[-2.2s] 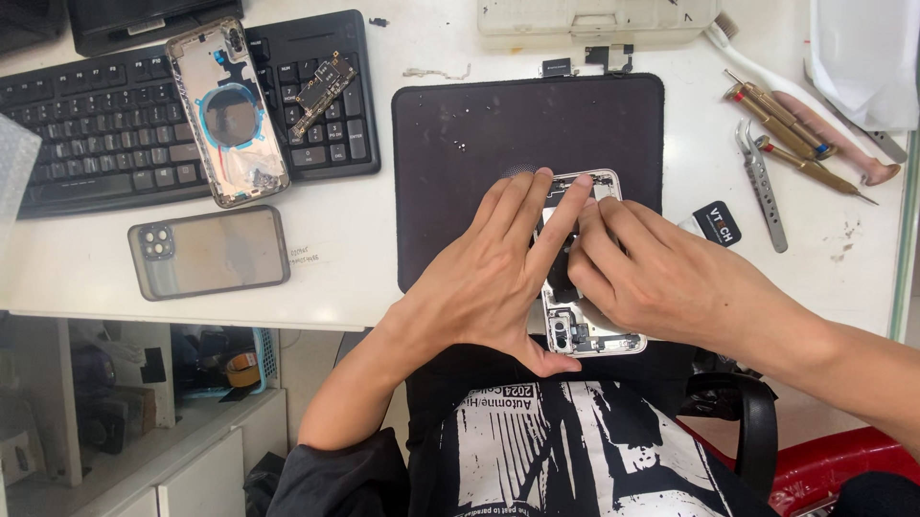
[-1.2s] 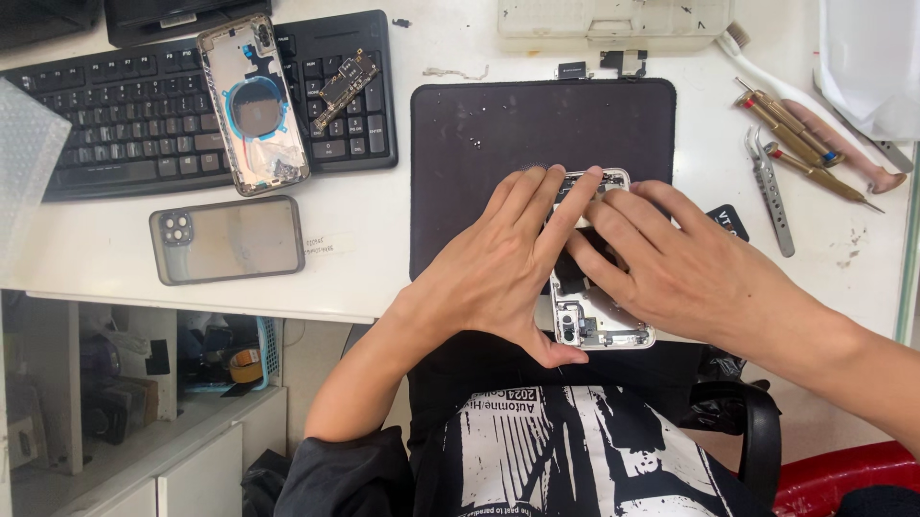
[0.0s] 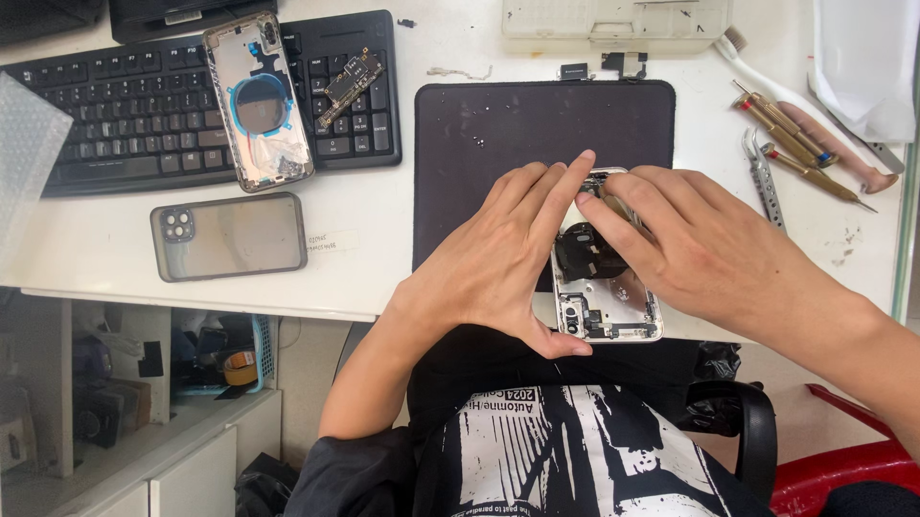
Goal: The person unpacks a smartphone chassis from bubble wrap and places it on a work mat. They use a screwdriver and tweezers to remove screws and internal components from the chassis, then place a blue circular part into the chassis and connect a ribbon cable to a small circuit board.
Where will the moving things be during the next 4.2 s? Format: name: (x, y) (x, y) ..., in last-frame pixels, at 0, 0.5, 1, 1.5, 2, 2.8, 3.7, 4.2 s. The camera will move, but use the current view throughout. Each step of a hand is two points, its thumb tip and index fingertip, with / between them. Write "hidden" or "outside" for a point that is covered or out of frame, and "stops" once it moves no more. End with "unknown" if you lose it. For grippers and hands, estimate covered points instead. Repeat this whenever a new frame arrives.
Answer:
gold precision screwdriver: (627, 218) (629, 219) (623, 203) (676, 194) (683, 189) (679, 193) (623, 209) (620, 204)
left hand: (594, 359)/(574, 152) (594, 359)/(574, 155) (590, 362)/(568, 156) (584, 360)/(576, 183) (586, 364)/(579, 184) unknown
right hand: (628, 258)/(594, 191) (637, 248)/(593, 194) (650, 246)/(616, 207) (675, 199)/(681, 156) (681, 196)/(681, 157) (679, 198)/(677, 165) (645, 247)/(631, 221) (634, 252)/(623, 220)

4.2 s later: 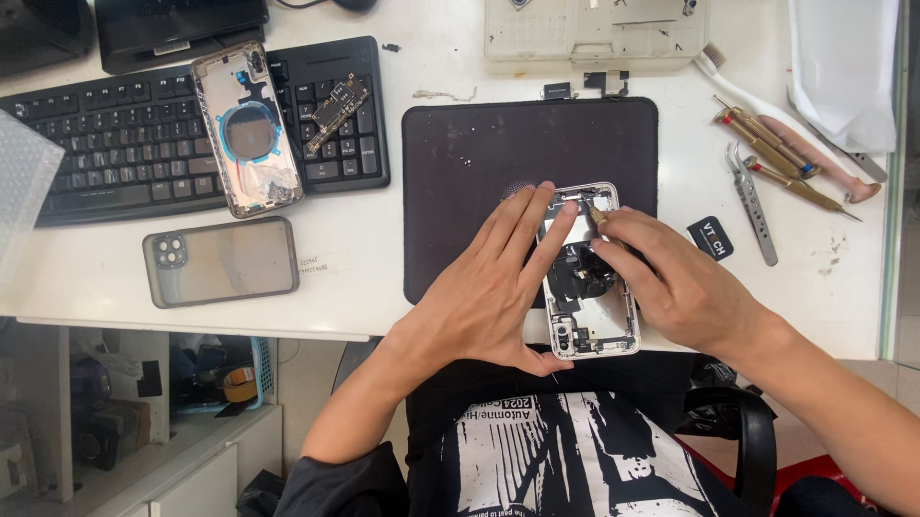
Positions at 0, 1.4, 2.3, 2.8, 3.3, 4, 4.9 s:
gold precision screwdriver: (601, 220) (584, 229) (575, 225) hidden hidden hidden hidden
right hand: (617, 266)/(603, 236) (595, 277)/(579, 246) (596, 283)/(556, 243) (595, 279)/(550, 239) (594, 273)/(561, 246) (601, 284)/(558, 232) (607, 289)/(552, 242)

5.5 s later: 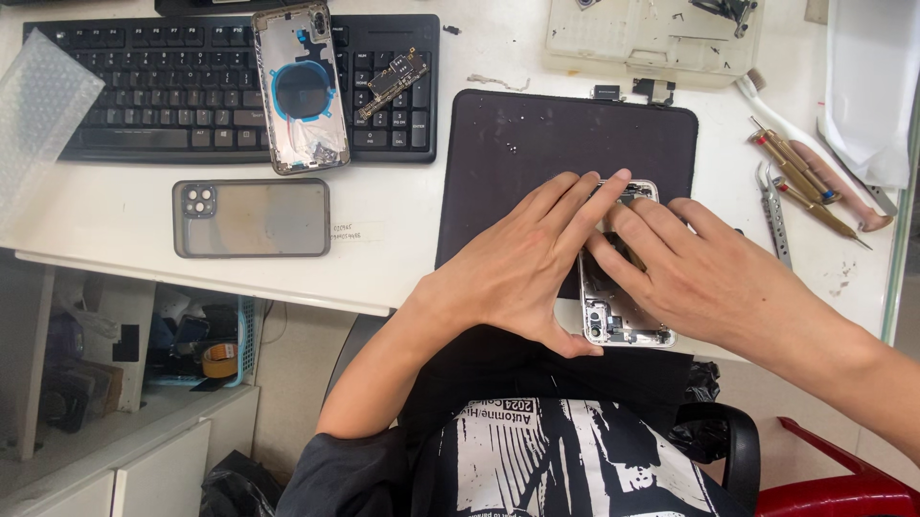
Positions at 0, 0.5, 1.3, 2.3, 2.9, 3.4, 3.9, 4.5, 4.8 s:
gold precision screwdriver: (627, 250) (629, 249) (704, 235) (768, 205) (726, 206) (712, 201) (708, 203) (721, 208) (732, 209)
left hand: (604, 357)/(611, 175) (602, 358)/(610, 178) (583, 356)/(611, 192) (627, 137)/(621, 127) (603, 249)/(623, 186) (602, 251)/(622, 197) (603, 252)/(620, 198) (622, 231)/(633, 189) (643, 200)/(643, 186)
right hand: (641, 270)/(598, 220) (643, 265)/(596, 220) (699, 247)/(706, 202) (783, 211)/(787, 165) (734, 211)/(737, 171) (723, 205)/(718, 173) (719, 208)/(713, 179) (736, 209)/(724, 179) (748, 209)/(736, 181)

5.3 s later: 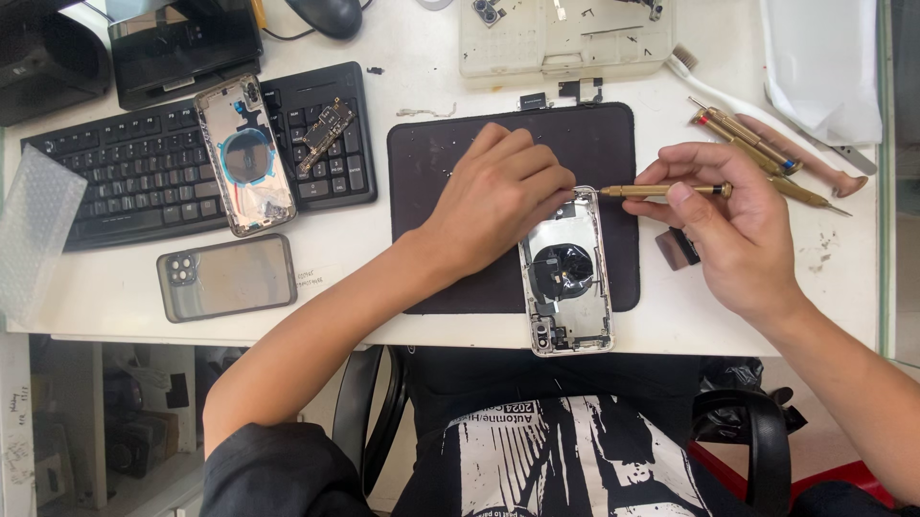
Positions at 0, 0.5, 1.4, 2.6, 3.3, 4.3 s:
silver phone chassis with black coil: (566, 271) (566, 271) (567, 266) (576, 246) (570, 236) (567, 233)
gold precision screwdriver: (657, 191) (671, 176) (732, 176) hidden (777, 229) (777, 229)
curved metal tweezers: hidden hidden hidden hidden (574, 285) (555, 283)
left hand: (566, 196)/(563, 184) (546, 141)/(542, 130) (490, 250)/(576, 187) (529, 298)/(528, 188) (516, 293)/(504, 193) (513, 291)/(497, 192)
right hand: (675, 187)/(661, 160) (689, 175)/(679, 140) (753, 156)/(754, 118) (709, 179)/(717, 150) (577, 293)/(570, 265) (555, 292)/(549, 263)

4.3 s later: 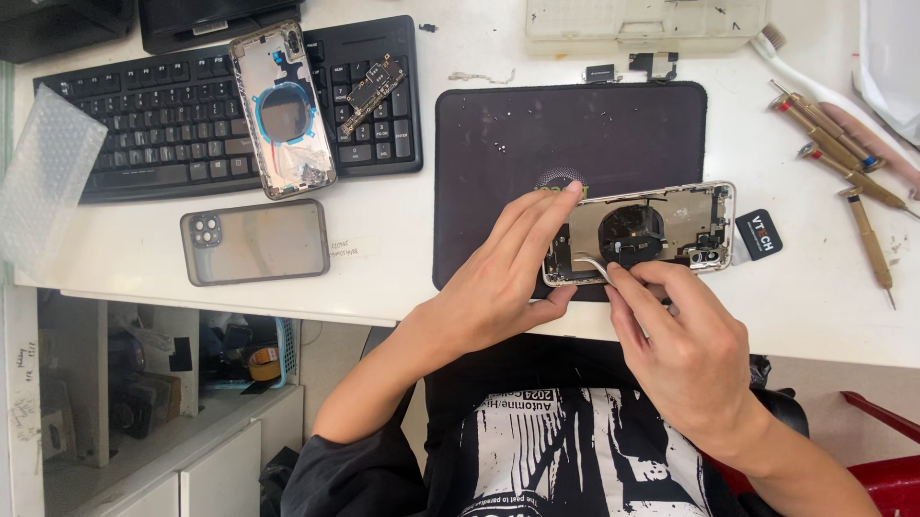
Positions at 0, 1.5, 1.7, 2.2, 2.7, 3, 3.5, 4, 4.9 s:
curved metal tweezers: (621, 287) (603, 261) (593, 251) (585, 258) (691, 245) (680, 240) (705, 249) (733, 264) (659, 296)
black ribbon cable assembly: (559, 257) (559, 264) (559, 263) (554, 265) (548, 280) (545, 277) (563, 290) (585, 318) (606, 323)
left hand: (566, 289)/(572, 184) (566, 293)/(568, 182) (568, 293)/(568, 182) (565, 293)/(564, 182) (569, 303)/(568, 187) (517, 297)/(550, 221) (523, 288)/(569, 246) (539, 316)/(567, 267) (581, 341)/(589, 273)
right hand: (612, 294)/(612, 264) (602, 264)/(602, 239) (594, 253)/(596, 230) (588, 265)/(591, 235) (664, 243)/(687, 220) (644, 242)/(667, 214) (677, 247)/(693, 221) (700, 253)/(717, 235) (608, 297)/(613, 291)

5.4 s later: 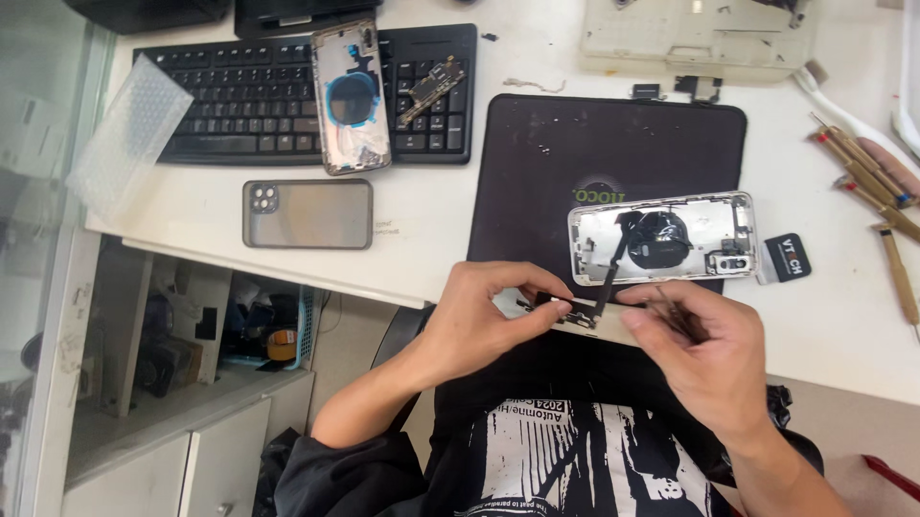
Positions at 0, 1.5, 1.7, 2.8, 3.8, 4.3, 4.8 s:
silver phone chassis with black coil: (663, 238) (661, 243) (654, 247) (660, 261) (647, 262) (643, 265) (651, 272)
curved metal tweezers: (678, 316) (831, 302) (834, 300) (765, 323) (753, 357) (731, 367) (686, 391)
black ribbon cable assembly: (578, 310) (283, 103) stops
left hand: (560, 307)/(565, 291) (622, 294)/(645, 189) (606, 294)/(646, 204) (597, 280)/(642, 260) (606, 312)/(601, 181) (605, 312)/(575, 170) (611, 330)/(576, 179)
right hand: (630, 314)/(633, 300) (801, 270)/(817, 258) (800, 267)/(816, 258) (745, 303)/(749, 281) (698, 327)/(731, 297) (672, 324)/(710, 302) (671, 352)/(682, 333)

